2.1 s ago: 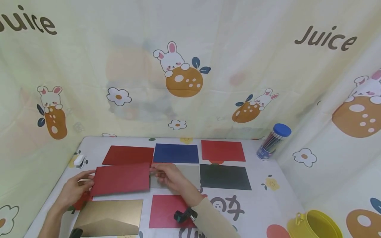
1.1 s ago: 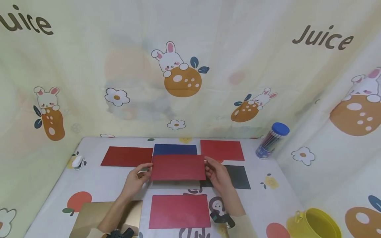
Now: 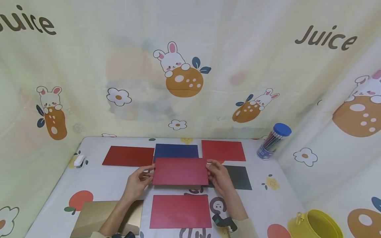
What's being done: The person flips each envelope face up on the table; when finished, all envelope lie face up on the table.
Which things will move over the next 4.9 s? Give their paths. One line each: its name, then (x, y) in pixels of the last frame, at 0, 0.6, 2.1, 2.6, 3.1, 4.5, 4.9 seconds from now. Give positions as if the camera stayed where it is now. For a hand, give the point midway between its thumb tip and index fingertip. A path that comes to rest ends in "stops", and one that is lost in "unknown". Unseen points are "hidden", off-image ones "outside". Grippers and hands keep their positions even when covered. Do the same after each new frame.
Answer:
dark red envelope: (181, 172) (179, 172) (175, 167) (171, 169) (151, 174) (120, 182) (120, 182)
left hand: (161, 171) (160, 171) (156, 167) (153, 166) (134, 167) (98, 176) (98, 177)
right hand: (213, 162) (210, 162) (207, 165) (204, 165) (185, 169) (156, 174) (156, 174)

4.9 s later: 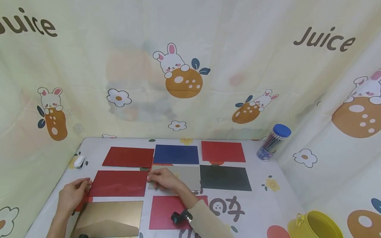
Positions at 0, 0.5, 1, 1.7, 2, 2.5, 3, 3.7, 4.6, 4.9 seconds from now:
dark red envelope with pointed flap: (129, 157) (129, 157) (129, 157) (129, 158) (129, 157) (130, 155) (153, 161) (181, 168) stops
left hand: (98, 178) (106, 167) (113, 158) (113, 157) (112, 158) (115, 156) (136, 161) (163, 168) stops
right hand: (156, 175) (157, 168) (161, 163) (159, 163) (160, 162) (162, 161) (184, 160) (212, 163) stops

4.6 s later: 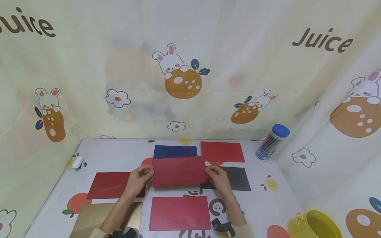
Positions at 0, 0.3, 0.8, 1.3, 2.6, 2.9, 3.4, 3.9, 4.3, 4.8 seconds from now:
dark red envelope with pointed flap: (180, 171) (179, 169) (177, 166) (176, 167) (165, 165) (152, 161) (137, 157) (132, 159) (129, 159) (127, 159)
left hand: (161, 168) (160, 168) (158, 164) (158, 163) (147, 165) (134, 164) (118, 159) (113, 161) (112, 163) (108, 163)
right hand: (212, 167) (211, 166) (210, 165) (208, 165) (198, 161) (186, 158) (171, 157) (165, 158) (162, 158) (159, 158)

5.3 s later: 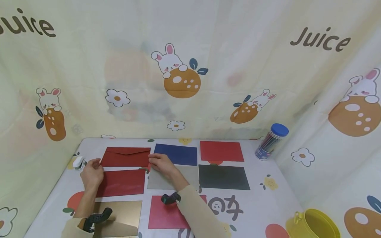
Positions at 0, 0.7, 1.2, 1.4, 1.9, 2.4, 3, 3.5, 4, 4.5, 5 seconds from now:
left hand: (108, 161) (139, 153) (160, 152) (162, 153) (162, 152) (161, 151) (158, 148) (158, 146) (156, 144) (159, 149) (160, 153)
right hand: (156, 156) (176, 150) (201, 148) (204, 149) (205, 152) (205, 151) (205, 147) (205, 145) (204, 144) (204, 147) (204, 153)

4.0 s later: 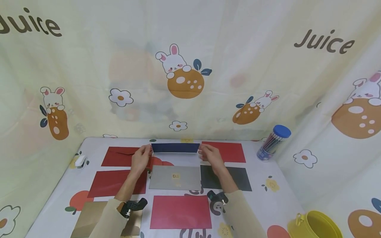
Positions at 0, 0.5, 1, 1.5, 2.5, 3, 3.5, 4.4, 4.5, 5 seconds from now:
left hand: (158, 144) (161, 149) (162, 153) (163, 155) (163, 156) (190, 161) (209, 170) (208, 172) (208, 171) (206, 167)
right hand: (206, 145) (206, 148) (206, 154) (205, 157) (205, 158) (227, 161) (248, 175) (251, 175) stops

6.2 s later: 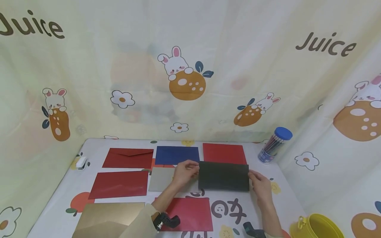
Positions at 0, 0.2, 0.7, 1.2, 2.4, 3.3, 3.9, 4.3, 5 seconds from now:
dark green envelope: (224, 177) (224, 174) (225, 168) (226, 171) (227, 179) stops
left hand: (205, 164) (206, 164) (206, 165) (208, 169) (210, 177) (211, 158) (211, 157) (208, 153) (209, 151)
right hand: (254, 169) (255, 168) (259, 167) (256, 177) (255, 182) (251, 160) (249, 158) (251, 159) (254, 151)

